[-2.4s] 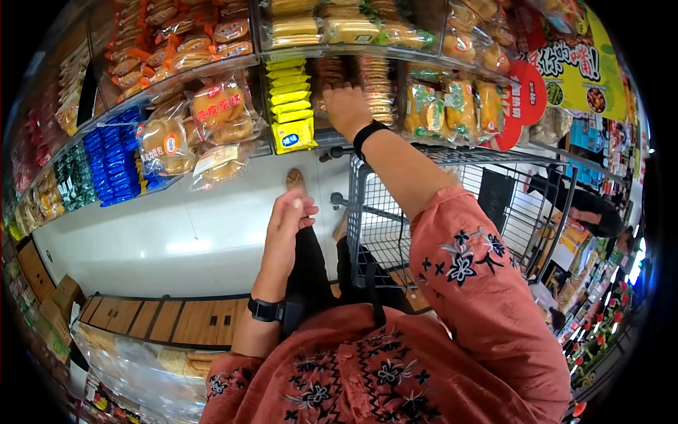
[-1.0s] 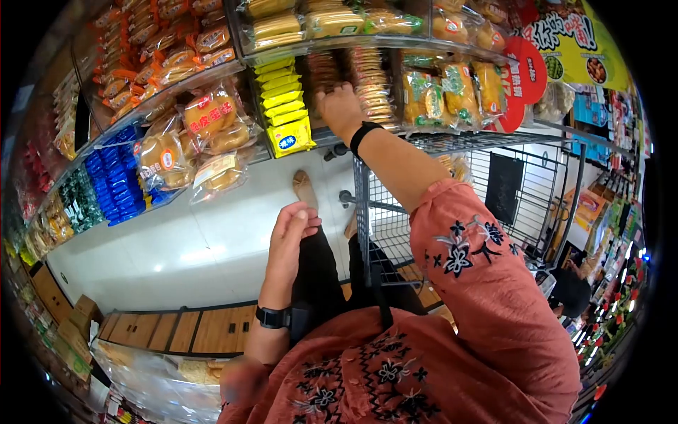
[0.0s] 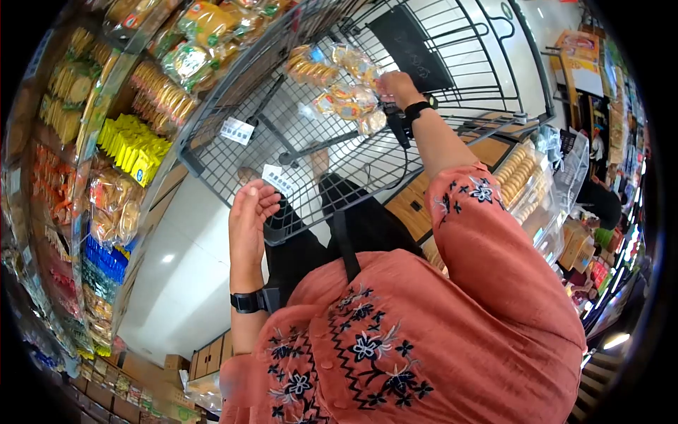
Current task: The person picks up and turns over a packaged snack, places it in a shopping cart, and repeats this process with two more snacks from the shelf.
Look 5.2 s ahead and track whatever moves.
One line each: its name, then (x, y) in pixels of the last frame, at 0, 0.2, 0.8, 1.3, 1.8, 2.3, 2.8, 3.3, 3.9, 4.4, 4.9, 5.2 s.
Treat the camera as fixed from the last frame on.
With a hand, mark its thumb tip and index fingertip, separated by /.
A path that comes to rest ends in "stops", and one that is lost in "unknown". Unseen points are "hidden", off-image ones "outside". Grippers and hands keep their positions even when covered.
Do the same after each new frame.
round yellow cracker packet in clear wrap: (363, 71) (363, 71) (369, 74) (368, 72) (343, 74) (299, 121) (285, 136) (287, 140) (266, 157) (205, 206) (213, 219) (233, 228)
round yellow cracker packet in clear wrap: (355, 102) (355, 102) (355, 102) (355, 102) (355, 102) (355, 102) (355, 102) (341, 99) (332, 82) (272, 149) (257, 220) (269, 210)
left hand: (252, 189)/(262, 182) (262, 172)/(273, 168) (285, 158)/(294, 158) (292, 147)/(301, 147) (292, 107)/(299, 107) (287, 117)/(289, 111) (273, 134)/(277, 129) (276, 137)/(278, 132) (251, 157)/(257, 147) (188, 225)/(191, 198) (192, 249)/(194, 214) (211, 256)/(214, 226)
right hand: (379, 79)/(378, 80) (374, 85)/(376, 85) (367, 78)/(379, 81) (367, 73)/(370, 77) (360, 70)/(353, 75) (315, 111)/(316, 123) (349, 89)/(351, 83) (338, 97)/(342, 89) (346, 78)/(339, 82) (311, 123)/(275, 117) (305, 197)/(276, 194) (305, 194)/(305, 189)

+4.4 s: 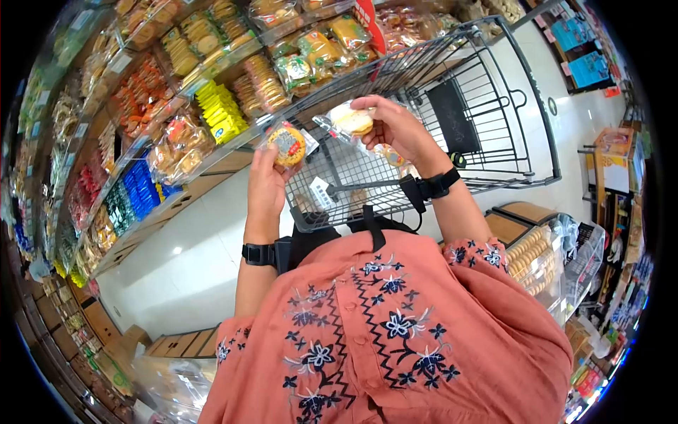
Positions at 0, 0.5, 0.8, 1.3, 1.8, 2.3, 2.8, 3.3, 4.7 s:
round yellow cracker packet in clear wrap: (286, 145) (294, 147) (305, 158) (288, 165) (278, 163) (292, 168) (300, 162) (318, 160) (299, 131)
round yellow cracker packet in clear wrap: (349, 120) (335, 133) (341, 138) (345, 131) (315, 151) (301, 163) (303, 159) (319, 157) (299, 128)
round yellow cracker packet in clear wrap: hidden hidden hidden hidden hidden hidden hidden (414, 115) (381, 87)
left hand: (272, 146)/(279, 136) (276, 149)/(286, 135) (287, 157)/(295, 147) (272, 172)/(274, 149) (263, 175)/(270, 154) (260, 176)/(281, 157) (299, 168)/(293, 151) (309, 160)/(313, 151) (289, 132)/(293, 124)
right hand: (374, 112)/(355, 106) (366, 126)/(347, 131) (364, 133)/(361, 141) (370, 129)/(366, 128) (339, 149)/(329, 132) (329, 158)/(320, 143) (322, 161)/(319, 150) (412, 114)/(410, 113) (396, 81)/(379, 77)

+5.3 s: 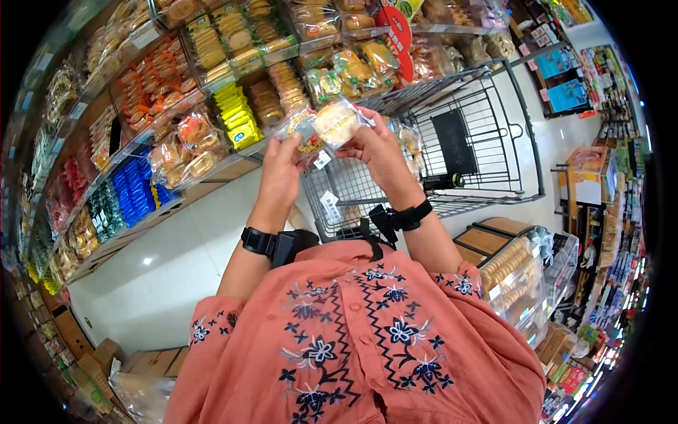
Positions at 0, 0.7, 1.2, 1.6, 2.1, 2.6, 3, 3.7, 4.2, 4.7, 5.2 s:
round yellow cracker packet in clear wrap: (304, 131) (296, 133) (305, 142) (301, 145) (300, 153) (303, 160) (299, 162) (306, 164) (302, 162) (285, 166) (263, 107)
round yellow cracker packet in clear wrap: (304, 129) (295, 131) (304, 140) (301, 142) (300, 152) (302, 159) (299, 160) (307, 163) (303, 161) (284, 164) (263, 106)
round yellow cracker packet in clear wrap: (337, 122) (322, 145) (323, 151) (328, 152) (336, 144) (335, 158) (334, 146) (312, 160) (305, 158) (284, 162) (262, 105)
left hand: (296, 133)/(297, 129) (291, 141)/(291, 130) (305, 146)/(307, 135) (299, 153)/(298, 142) (294, 158)/(294, 148) (291, 163)/(291, 152) (287, 165)/(290, 153) (288, 158)/(301, 149) (290, 155)/(297, 147) (276, 161)/(283, 153) (244, 180)/(250, 177)
right hand: (355, 128)/(354, 111) (342, 133)/(333, 121) (352, 141)/(338, 132) (342, 137)/(342, 139) (356, 126)/(355, 137) (346, 134)/(349, 145) (351, 135)/(342, 125) (317, 139)/(317, 133) (311, 126)/(297, 131) (292, 164)/(294, 154) (268, 106)/(269, 90)

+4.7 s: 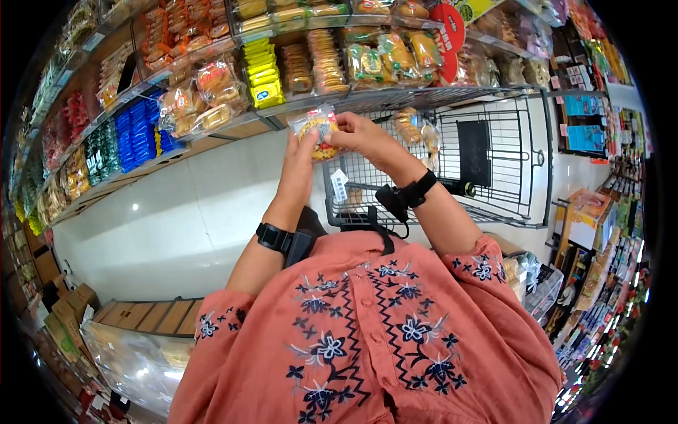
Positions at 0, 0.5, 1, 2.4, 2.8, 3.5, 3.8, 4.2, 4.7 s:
round yellow cracker packet in clear wrap: (317, 136) (298, 69) (294, 83) hidden hidden hidden hidden hidden hidden
round yellow cracker packet in clear wrap: (317, 134) (298, 68) (294, 81) hidden hidden hidden hidden hidden hidden
round yellow cracker packet in clear wrap: (317, 131) (298, 67) (294, 80) hidden hidden hidden hidden hidden hidden
round yellow cracker packet in clear wrap: hidden hidden hidden (424, 164) (414, 166) (423, 152) (428, 144) (401, 139) (356, 129)
left hand: (311, 128)/(317, 122) (264, 142)/(270, 140) (248, 147)/(255, 144) (374, 153)/(374, 156) (388, 169)/(387, 171) (397, 160)/(394, 163) (389, 149)/(386, 149) (383, 144)/(377, 134) (341, 136)/(342, 128)
right hand: (327, 136)/(328, 126) (304, 70)/(308, 53) (298, 83)/(295, 77) (437, 146)/(434, 147) (416, 165)/(416, 162) (426, 151)/(422, 151) (438, 139)/(432, 141) (421, 128)/(408, 128) (382, 132)/(372, 131)

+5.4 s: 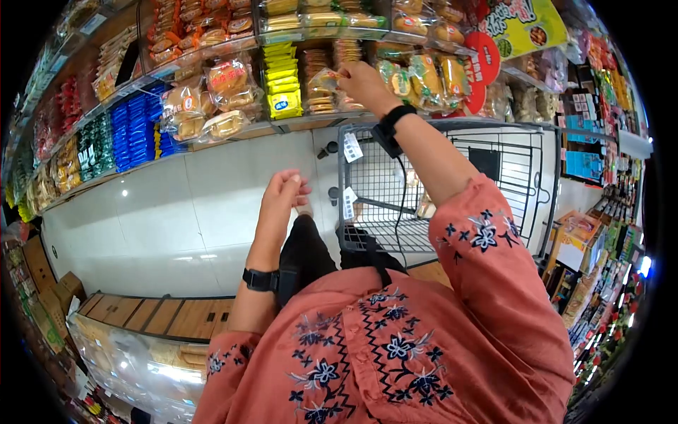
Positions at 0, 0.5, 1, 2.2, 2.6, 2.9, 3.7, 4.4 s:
round yellow cracker packet in clear wrap: (325, 82) (315, 86) (313, 90) (312, 84) (314, 88) (312, 84) (314, 87) (315, 91)
left hand: (295, 177)/(299, 173) (271, 178)/(277, 176) stops
right hand: (341, 81)/(341, 77) (324, 82)/(326, 80) (320, 91)/(324, 89) (323, 82)/(323, 78) (320, 89)/(327, 85) (319, 83)/(324, 79) (326, 85)/(327, 82) (325, 91)/(324, 92)

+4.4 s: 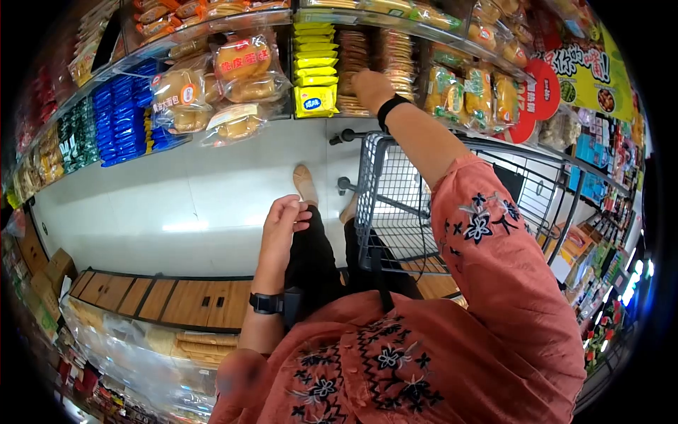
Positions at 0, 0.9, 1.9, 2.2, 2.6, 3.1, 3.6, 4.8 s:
left hand: (293, 202)/(300, 198) (286, 205)/(292, 200) (381, 302)/(373, 281) (395, 325)/(386, 304) (371, 350)/(365, 330) (341, 346)/(337, 328) (304, 300)/(307, 290) (415, 246)/(408, 240)
right hand: (361, 85)/(359, 84) (340, 95)/(334, 95) (482, 202)/(473, 199) (496, 220)/(487, 216) (496, 226)/(488, 222) (486, 223)/(477, 220) (478, 213)/(469, 211) (471, 195)/(467, 191)

